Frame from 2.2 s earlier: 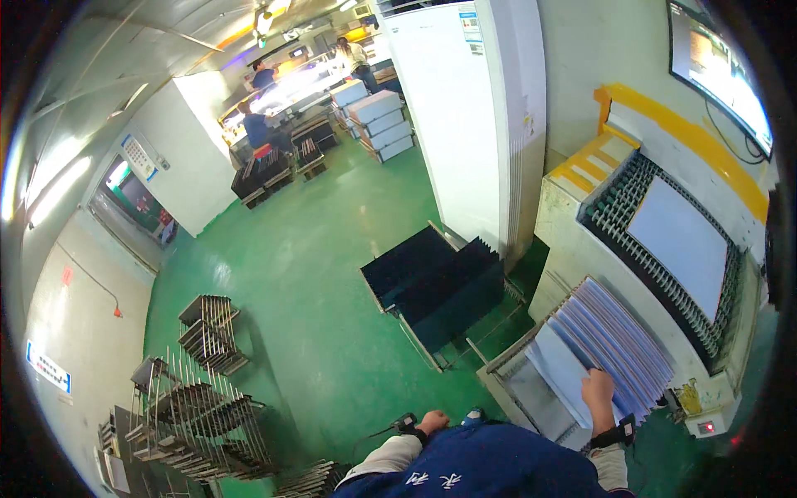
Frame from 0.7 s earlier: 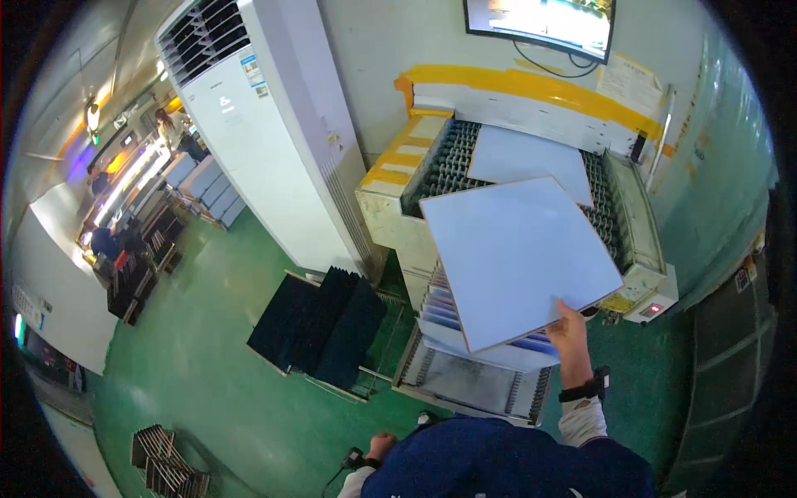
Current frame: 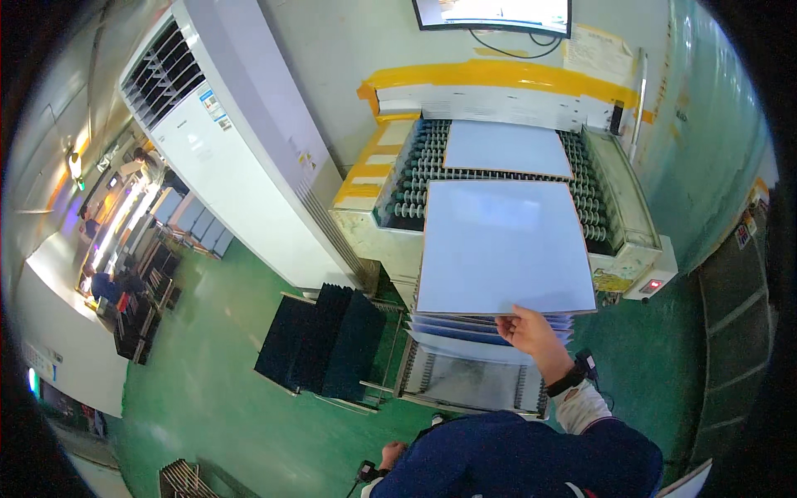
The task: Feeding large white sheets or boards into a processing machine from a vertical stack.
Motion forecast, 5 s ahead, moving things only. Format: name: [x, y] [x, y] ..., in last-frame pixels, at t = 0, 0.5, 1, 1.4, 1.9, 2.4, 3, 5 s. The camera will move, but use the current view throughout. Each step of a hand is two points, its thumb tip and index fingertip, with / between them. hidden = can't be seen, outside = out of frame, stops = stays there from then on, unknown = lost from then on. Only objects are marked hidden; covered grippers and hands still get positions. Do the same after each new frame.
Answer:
large white copper-edged board: [504, 245] [512, 225] [513, 218] [511, 212] [513, 207] [487, 197] stops
right hand: [516, 306]/[509, 309] [512, 283]/[504, 285] [511, 274]/[503, 277] [511, 268]/[503, 271] [512, 260]/[505, 260] [480, 321]/[477, 322] [484, 351]/[488, 344] [488, 344]/[491, 338]

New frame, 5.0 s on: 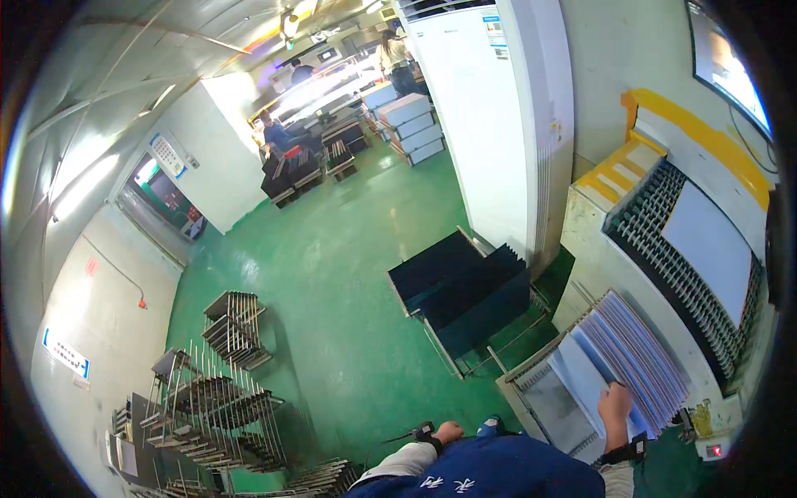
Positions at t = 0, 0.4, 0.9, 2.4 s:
large white copper-edged board: [589, 382] [589, 381] [588, 380] [680, 316]
right hand: [605, 394]/[611, 390] [607, 392]/[612, 392] [606, 392]/[611, 392] [692, 378]/[693, 371]

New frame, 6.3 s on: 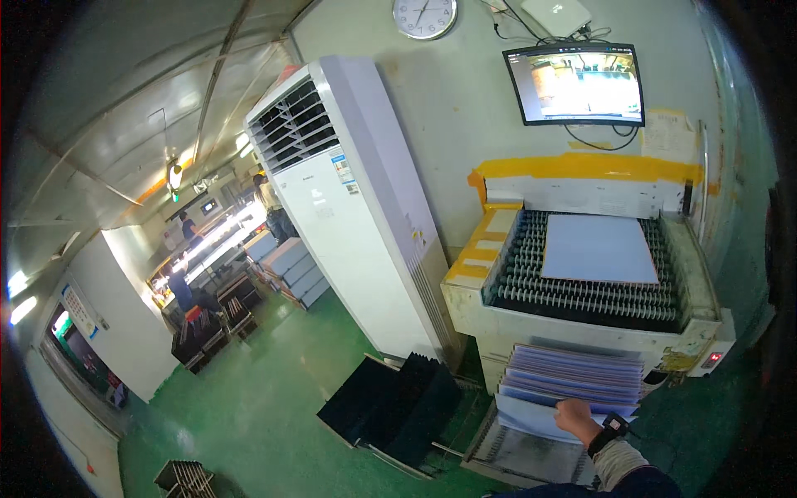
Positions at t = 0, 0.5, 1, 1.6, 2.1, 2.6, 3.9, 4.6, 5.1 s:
large white copper-edged board: [548, 417] [565, 408] [579, 340] [616, 327] [603, 310] [608, 293] [604, 282] [586, 274] [586, 274]
right hand: [558, 420]/[563, 415] [583, 405]/[594, 393] [640, 360]/[638, 355] [633, 369]/[633, 364] [592, 371]/[583, 376] [596, 350]/[588, 354] [597, 336]/[589, 337] [563, 399]/[563, 395] [558, 405]/[558, 397]

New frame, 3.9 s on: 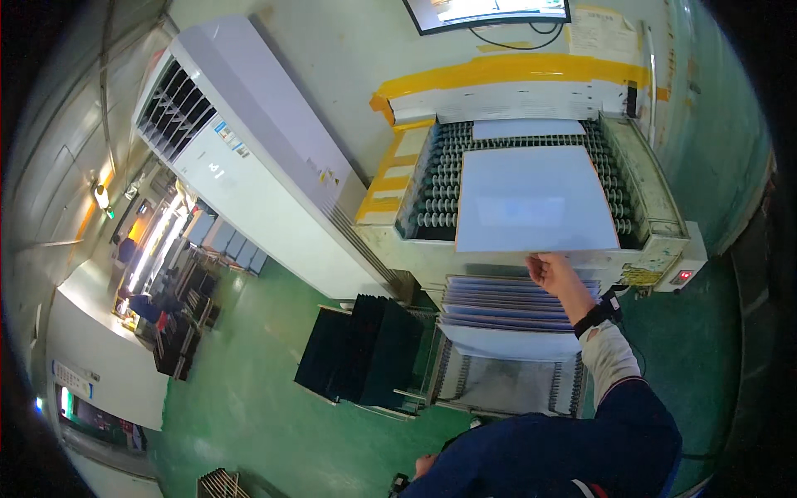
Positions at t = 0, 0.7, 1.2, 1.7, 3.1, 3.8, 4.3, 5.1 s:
large white copper-edged board: [533, 200] [528, 137] stops
large white copper-edged board: [508, 344] [508, 344] [499, 345] [488, 353] [489, 349] [496, 304] [530, 264] [530, 233]
right hand: [542, 255]/[533, 256] [513, 331]/[512, 326] [508, 338]/[507, 330] [505, 342]/[507, 333] [518, 323]/[523, 313] [572, 280]/[572, 269] [597, 286]/[589, 284] [552, 285]/[544, 291]

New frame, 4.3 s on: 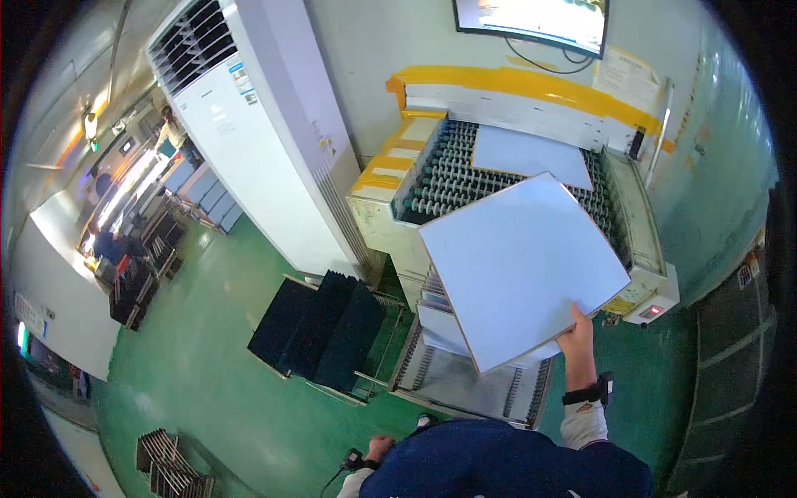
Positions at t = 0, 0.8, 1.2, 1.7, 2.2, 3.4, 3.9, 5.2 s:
large white copper-edged board: [523, 268] [533, 237] [539, 219] [536, 212] [519, 194] stops
large white copper-edged board: hidden [482, 338] [482, 338] [482, 338] [482, 338] [472, 339] [475, 335] [490, 324]
right hand: [577, 303]/[570, 300] [534, 294]/[525, 299] [538, 271]/[530, 276] [538, 262]/[529, 268] [519, 286]/[511, 293] [494, 333]/[500, 330] [493, 333]/[501, 330] [532, 311]/[538, 300]

